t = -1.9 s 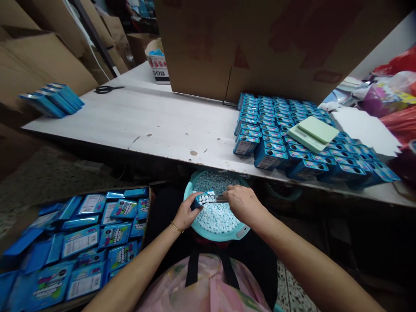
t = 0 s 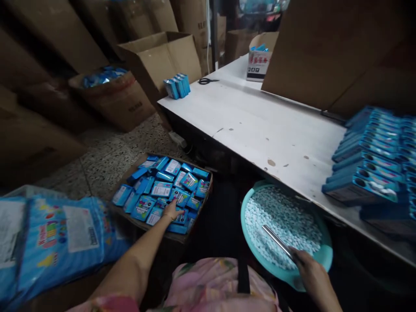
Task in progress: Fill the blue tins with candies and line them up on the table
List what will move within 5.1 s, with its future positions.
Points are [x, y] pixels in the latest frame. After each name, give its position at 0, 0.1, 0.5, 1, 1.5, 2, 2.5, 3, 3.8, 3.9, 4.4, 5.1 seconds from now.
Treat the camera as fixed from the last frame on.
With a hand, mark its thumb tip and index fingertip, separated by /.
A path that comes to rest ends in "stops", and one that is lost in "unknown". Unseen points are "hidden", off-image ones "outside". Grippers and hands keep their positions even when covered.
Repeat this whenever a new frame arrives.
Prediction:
long metal scoop: [280, 244] [278, 243] [275, 246] [271, 229] [267, 216] [304, 228] [303, 231] [306, 238] [302, 227] [299, 226] [312, 232] [297, 225]
blue candy tin: [179, 198] [179, 198] [178, 198] [212, 211] [238, 243] [270, 221] [280, 221] [265, 207] [264, 208] [269, 211] [264, 206] [256, 202]

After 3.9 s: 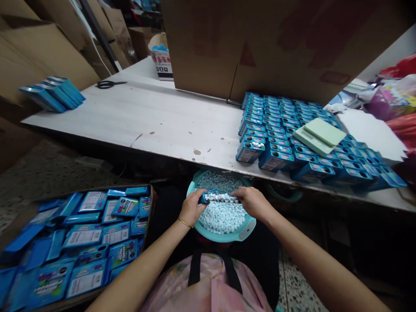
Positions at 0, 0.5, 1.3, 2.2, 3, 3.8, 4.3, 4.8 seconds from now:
long metal scoop: [223, 198] [236, 197] [224, 198] [221, 209] [222, 199] [243, 197] [235, 214] [235, 214]
blue candy tin: [207, 198] [203, 196] [195, 196] [194, 194] [206, 199] [216, 148] stops
left hand: [206, 202]/[207, 192] [201, 202]/[200, 191] [196, 201]/[194, 191] [194, 201]/[191, 190] [206, 205]/[206, 192] [219, 149]/[215, 140] [118, 202]/[115, 204] [118, 211]/[106, 209]
right hand: [243, 199]/[233, 199] [253, 200]/[246, 202] [236, 202]/[229, 201] [229, 209]/[225, 211] [244, 198]/[234, 200] [258, 203]/[251, 200] [246, 222]/[244, 218] [244, 217]/[240, 216]

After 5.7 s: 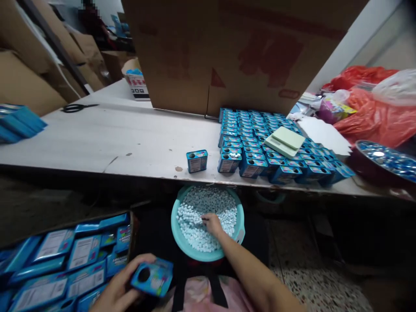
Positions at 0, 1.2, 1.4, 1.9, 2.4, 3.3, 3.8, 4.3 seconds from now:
long metal scoop: [198, 221] [203, 221] [204, 221] [208, 211] [206, 212] [202, 214] [205, 212] [223, 215]
blue candy tin: [152, 277] [188, 213] [179, 213] [181, 212] [195, 215] [173, 213] [193, 215] [185, 214]
left hand: [145, 286]/[153, 258] [186, 219]/[183, 208] [178, 220]/[173, 209] [180, 218]/[176, 208] [192, 221]/[192, 209] [173, 219]/[167, 210] [191, 220]/[191, 208] [182, 221]/[179, 210]

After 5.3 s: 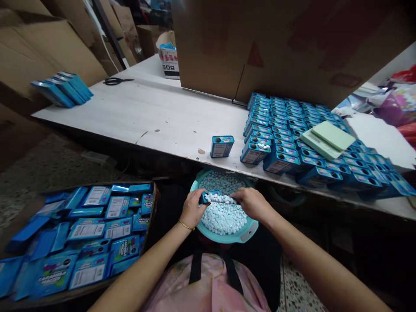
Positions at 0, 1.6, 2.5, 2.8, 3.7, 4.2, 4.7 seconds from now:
long metal scoop: [223, 199] [250, 202] [233, 223] [232, 221] [212, 202] [228, 194] [229, 200]
blue candy tin: [207, 198] [232, 137] [234, 135] stops
blue candy tin: [148, 204] hidden hidden hidden [150, 248] [193, 203] [216, 201]
left hand: [207, 202]/[207, 191] [231, 142]/[226, 122] unknown
right hand: [243, 201]/[234, 203] [264, 210]/[256, 205] [242, 230]/[240, 227] [245, 228]/[242, 224] [221, 206]/[216, 204] [239, 201]/[234, 199] [247, 203]/[241, 206]

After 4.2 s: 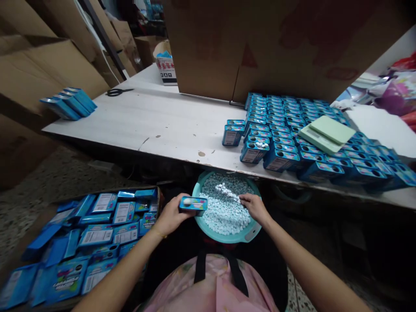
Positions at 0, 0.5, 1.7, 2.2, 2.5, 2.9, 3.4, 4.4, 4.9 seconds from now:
long metal scoop: [230, 194] [230, 200] [229, 197] [225, 198] [243, 204] [216, 206] [225, 196] [216, 203] [225, 196]
blue candy tin: [194, 205] [217, 201] [202, 195] [213, 200] [204, 197] [189, 199] [206, 197] [190, 199] [204, 197]
left hand: [194, 213]/[192, 201] [215, 207]/[216, 196] [201, 201]/[198, 192] [209, 205]/[211, 194] [203, 202]/[200, 192] [190, 203]/[184, 195] [206, 202]/[204, 193] [191, 203]/[187, 195] [203, 203]/[202, 192]
right hand: [241, 201]/[236, 199] [248, 202]/[242, 205] [241, 202]/[234, 201] [240, 197]/[237, 201] [254, 204]/[249, 206] [222, 206]/[218, 203] [240, 198]/[233, 199] [221, 206]/[217, 204] [241, 199]/[234, 201]

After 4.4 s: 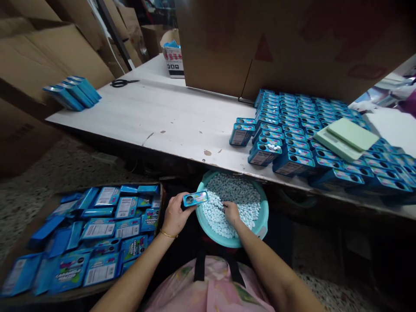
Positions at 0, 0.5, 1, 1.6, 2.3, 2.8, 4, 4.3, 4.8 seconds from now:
long metal scoop: [220, 205] [231, 199] [237, 203] [245, 211] [235, 218] hidden [226, 195] [241, 197] [240, 204]
blue candy tin: [194, 199] [209, 199] [215, 201] [239, 142] stops
blue candy tin: [148, 188] [148, 188] [148, 188] [148, 188] [147, 191] hidden [188, 207] [213, 197] [222, 203]
left hand: [195, 205]/[191, 196] [208, 205]/[207, 194] [212, 208]/[212, 196] [231, 150]/[222, 137] [150, 196]/[151, 184] unknown
right hand: [225, 207]/[221, 205] [249, 204]/[240, 205] [260, 207]/[251, 207] [261, 218]/[255, 214] [244, 226]/[243, 223] unknown

